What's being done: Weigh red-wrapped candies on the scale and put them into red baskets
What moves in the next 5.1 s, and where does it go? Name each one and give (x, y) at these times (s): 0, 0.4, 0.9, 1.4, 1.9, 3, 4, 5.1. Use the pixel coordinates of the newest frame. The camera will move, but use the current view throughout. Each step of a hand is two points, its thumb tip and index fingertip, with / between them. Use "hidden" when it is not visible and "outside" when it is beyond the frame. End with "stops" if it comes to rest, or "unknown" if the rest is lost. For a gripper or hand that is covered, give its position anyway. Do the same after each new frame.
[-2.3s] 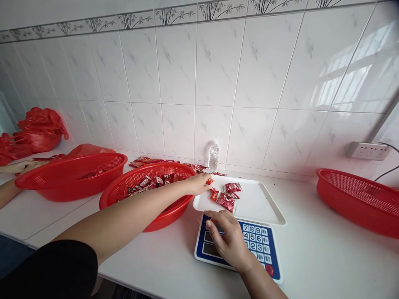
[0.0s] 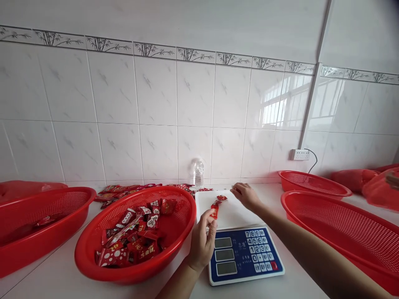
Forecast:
bunch of red candy packets: (241, 194) (296, 193) (335, 238) (335, 238) (335, 238) (335, 238) hidden hidden
small orange-red candy: (214, 212) (214, 212) (214, 212) (214, 212) (224, 207) hidden hidden hidden
small red-wrapped candies: (221, 199) (221, 199) (221, 199) (224, 201) (226, 204) hidden hidden hidden
left hand: (214, 223)/(215, 211) (212, 222)/(212, 210) (211, 221)/(211, 209) (211, 222)/(211, 209) (213, 221)/(214, 209) (215, 222)/(215, 211) (177, 228)/(172, 224) (169, 224)/(169, 215)
right hand: (233, 190)/(235, 194) (286, 188)/(288, 192) (283, 202)/(282, 195) (210, 205)/(211, 197) (219, 206)/(221, 202) (268, 206)/(266, 196) (237, 234)/(232, 229) (235, 234)/(229, 230)

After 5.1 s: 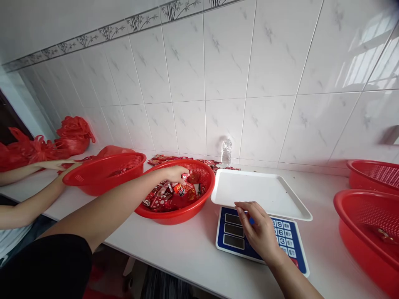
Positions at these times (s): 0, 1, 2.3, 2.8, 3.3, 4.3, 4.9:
handful of red and white candies: (185, 177) (237, 191) stops
left hand: (186, 187)/(187, 180) (215, 172)/(216, 170) (200, 194)/(197, 193) (198, 200)/(199, 195) (196, 188)/(196, 184) (260, 199)/(256, 183) (254, 178)/(246, 175)
right hand: (240, 212)/(234, 207) (239, 209)/(234, 205) (239, 211)/(233, 206) (238, 211)/(232, 205) (238, 210)/(233, 205) (267, 194)/(260, 191) (270, 192)/(264, 190)

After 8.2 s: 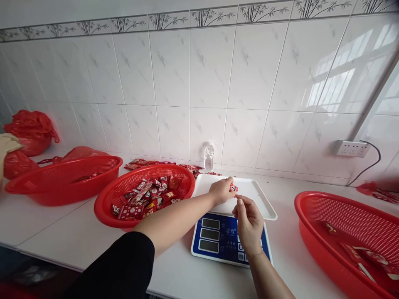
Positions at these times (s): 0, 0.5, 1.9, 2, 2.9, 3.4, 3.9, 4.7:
handful of red and white candies: (233, 188) (203, 168) hidden hidden hidden hidden hidden hidden
handful of red candy packets: hidden hidden hidden hidden (157, 207) (173, 172) (211, 182) (206, 173)
red and gold candy packet: hidden hidden hidden hidden hidden hidden (218, 194) (212, 185)
left hand: (235, 193)/(233, 186) (213, 171)/(208, 167) (127, 161)/(124, 158) (145, 166)/(145, 165) (153, 215)/(160, 211) (180, 177)/(178, 173) (218, 181)/(214, 176) (204, 167)/(202, 166)

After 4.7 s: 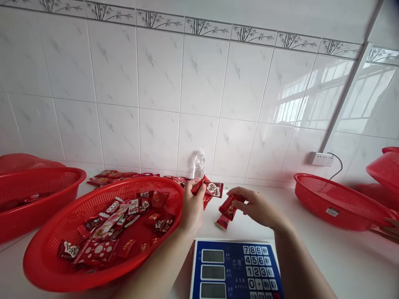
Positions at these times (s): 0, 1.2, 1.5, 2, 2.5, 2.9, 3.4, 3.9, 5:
handful of red candy packets: (206, 189) (215, 189) (222, 195) (226, 209) (224, 208) (222, 208) (225, 210) (225, 211) (228, 218)
red and gold candy packet: (227, 210) (237, 219) (237, 219) (237, 219) (237, 219) (237, 219) (234, 220) (236, 221) (241, 226)
left hand: (205, 183)/(201, 181) (214, 189)/(207, 179) (221, 193)/(214, 181) (224, 210)/(229, 202) (219, 212)/(216, 210) (216, 210)/(214, 208) (226, 213)/(225, 213) (225, 214)/(223, 210) (219, 217)/(223, 212)
right hand: (234, 202)/(227, 198) (236, 197)/(229, 189) (234, 193)/(229, 186) (234, 198)/(227, 189) (239, 215)/(224, 204) (231, 217)/(217, 209) (233, 212)/(224, 209) (233, 211)/(229, 217) (243, 228)/(234, 219)

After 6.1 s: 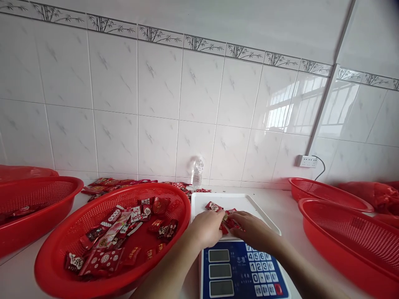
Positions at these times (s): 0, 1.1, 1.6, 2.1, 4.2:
handful of red candy packets: (226, 218) (240, 217) (240, 217) (238, 213) hidden
red and gold candy packet: (234, 224) (302, 203) hidden hidden hidden
left hand: (220, 232)/(226, 221) (217, 230)/(231, 223) (217, 228)/(232, 221) (217, 227)/(234, 223) (222, 198)/(226, 179)
right hand: (233, 230)/(227, 224) (298, 207)/(292, 201) unknown

